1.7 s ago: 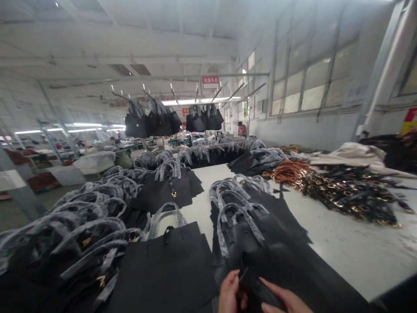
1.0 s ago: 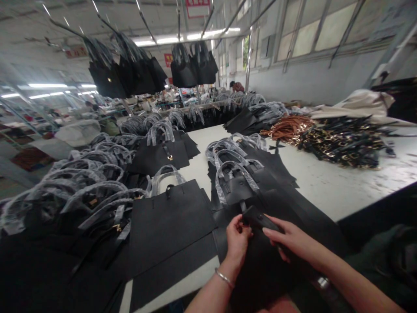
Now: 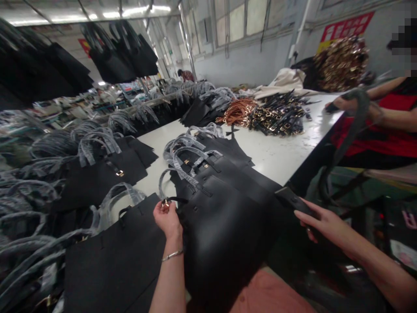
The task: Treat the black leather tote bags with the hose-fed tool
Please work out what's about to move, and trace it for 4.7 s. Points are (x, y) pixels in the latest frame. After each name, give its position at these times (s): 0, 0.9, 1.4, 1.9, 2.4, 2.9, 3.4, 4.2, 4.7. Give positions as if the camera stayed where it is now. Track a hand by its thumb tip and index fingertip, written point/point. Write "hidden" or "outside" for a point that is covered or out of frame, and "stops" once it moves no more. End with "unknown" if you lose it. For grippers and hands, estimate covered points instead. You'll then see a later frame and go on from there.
black hose-fed nozzle tool: (297, 205) hidden hidden hidden (233, 214) (228, 203) (237, 191) (219, 218) (211, 219)
black leather tote panel with wrapped handle: (225, 233) (242, 229) (253, 200) (230, 246) (228, 250) stops
left hand: (173, 200)/(163, 202) (218, 193)/(208, 186) (148, 153)/(173, 167) (181, 212)/(179, 213) (223, 243)/(221, 231) (222, 242)/(221, 230) (221, 241)/(221, 230) (228, 249)/(227, 246) (229, 251)/(228, 251)

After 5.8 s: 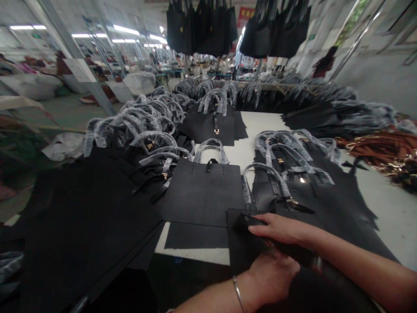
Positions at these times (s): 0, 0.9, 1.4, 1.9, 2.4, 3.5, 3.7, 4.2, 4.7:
black hose-fed nozzle tool: (254, 224) (324, 230) (321, 242) (339, 254) (360, 267) (323, 220) (314, 214) (308, 216) (294, 204)
black leather tote panel with wrapped handle: (287, 270) (285, 255) (277, 249) (281, 243) (220, 199) (209, 191) stops
right hand: (250, 229)/(249, 228) (321, 235)/(317, 216) (324, 252)/(322, 236) unknown

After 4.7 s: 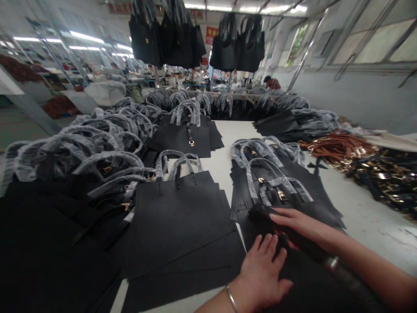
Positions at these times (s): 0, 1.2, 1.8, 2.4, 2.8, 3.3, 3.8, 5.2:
black hose-fed nozzle tool: (272, 222) (251, 205) (310, 245) (310, 244) (319, 253) (314, 252) (331, 263) (327, 234)
black leather tote panel with wrapped handle: (300, 259) (300, 259) (300, 259) (308, 258) (313, 284) (313, 289) (315, 297) (311, 273)
left hand: (301, 288)/(288, 250) (300, 288)/(288, 251) (266, 192)/(277, 189) (267, 208)/(263, 202) (284, 226)/(278, 230) (286, 233)/(285, 234) (300, 257)/(290, 245) (309, 267)/(307, 246)
right hand: (267, 215)/(263, 213) (243, 195)/(243, 198) (305, 251)/(309, 235) (306, 252)/(311, 237) (316, 263)/(313, 240) (312, 263)/(296, 237) (331, 279)/(319, 249) (323, 231)/(322, 236)

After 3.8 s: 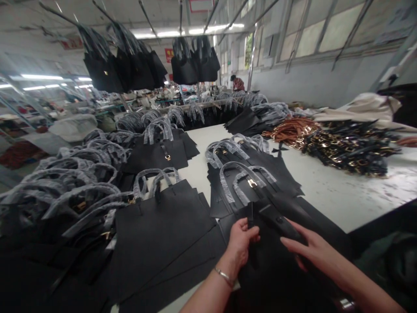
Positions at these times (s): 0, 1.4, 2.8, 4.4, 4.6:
black hose-fed nozzle tool: (283, 226) (282, 204) (356, 233) (398, 228) (388, 229)
black leather tote panel with wrapped handle: (274, 256) (277, 240) (256, 231) (284, 231) (293, 252)
left hand: (262, 229)/(256, 222) (275, 236)/(272, 219) (241, 200)/(240, 191) (219, 153)/(228, 166) (232, 181)/(232, 195)
right hand: (281, 237)/(278, 218) (277, 202)/(281, 207) (348, 237)/(342, 225) (392, 234)/(387, 221) (384, 241)/(378, 220)

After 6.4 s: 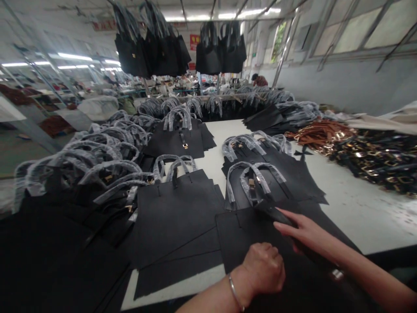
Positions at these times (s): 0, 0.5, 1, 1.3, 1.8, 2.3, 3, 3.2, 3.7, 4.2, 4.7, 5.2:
black hose-fed nozzle tool: (277, 217) (246, 227) (243, 223) (271, 213) (269, 224) (310, 205) (327, 224) (317, 214) (301, 215) (269, 223) (260, 221) (313, 210)
black leather tote panel with wrapped handle: (277, 256) (277, 256) (277, 256) (277, 256) (277, 256) (268, 251) (189, 214) (180, 210) stops
black leather tote panel with wrapped handle: (277, 193) (277, 193) (277, 193) (277, 193) (277, 193) (277, 193) (277, 193) (277, 193) (277, 193) (277, 193) (277, 193) (290, 254)
left hand: (283, 270)/(278, 266) (287, 279)/(279, 273) (287, 276)/(277, 272) (285, 272)/(279, 271) (286, 272)/(280, 270) (240, 213)/(232, 206) (169, 171)/(159, 166) (218, 200)/(217, 192) (278, 264)/(276, 242) (281, 267)/(278, 247) (281, 265)/(279, 246) (270, 252)/(269, 242)
right hand: (273, 223)/(269, 210) (249, 236)/(241, 224) (244, 229)/(237, 215) (268, 219)/(265, 205) (265, 229)/(262, 214) (306, 213)/(307, 197) (320, 224)/(315, 215) (311, 210)/(307, 206) (297, 217)/(293, 208) (268, 229)/(262, 214) (254, 225)/(249, 215) (308, 211)/(303, 203)

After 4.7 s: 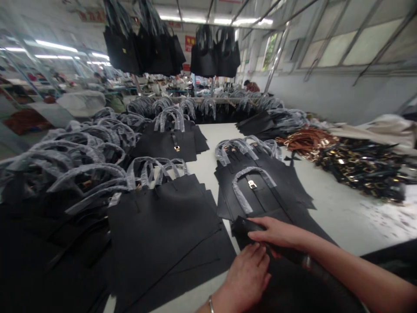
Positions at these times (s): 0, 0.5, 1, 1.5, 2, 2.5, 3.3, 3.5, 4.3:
black hose-fed nozzle tool: (253, 230) (304, 218) (304, 206) (328, 198) (387, 291) (298, 228) (271, 220) (268, 228) (280, 244)
black leather tote panel with wrapped handle: (283, 261) (282, 261) (279, 248) (278, 246) (284, 264) (276, 265) (270, 251) (271, 260) (276, 267)
left hand: (273, 277)/(271, 255) (262, 262)/(261, 251) (264, 263)/(272, 243) (267, 251)/(268, 233) (267, 246)/(266, 229) (259, 241)/(260, 228) (235, 209)/(232, 212) (241, 212)/(239, 221) (260, 247)/(253, 244)
right hand: (247, 235)/(241, 223) (299, 219)/(294, 210) (295, 203)/(295, 208) (318, 198)/(316, 193) (375, 277)/(364, 273) (294, 233)/(292, 217) (266, 228)/(263, 212) (267, 236)/(258, 218) (283, 257)/(272, 232)

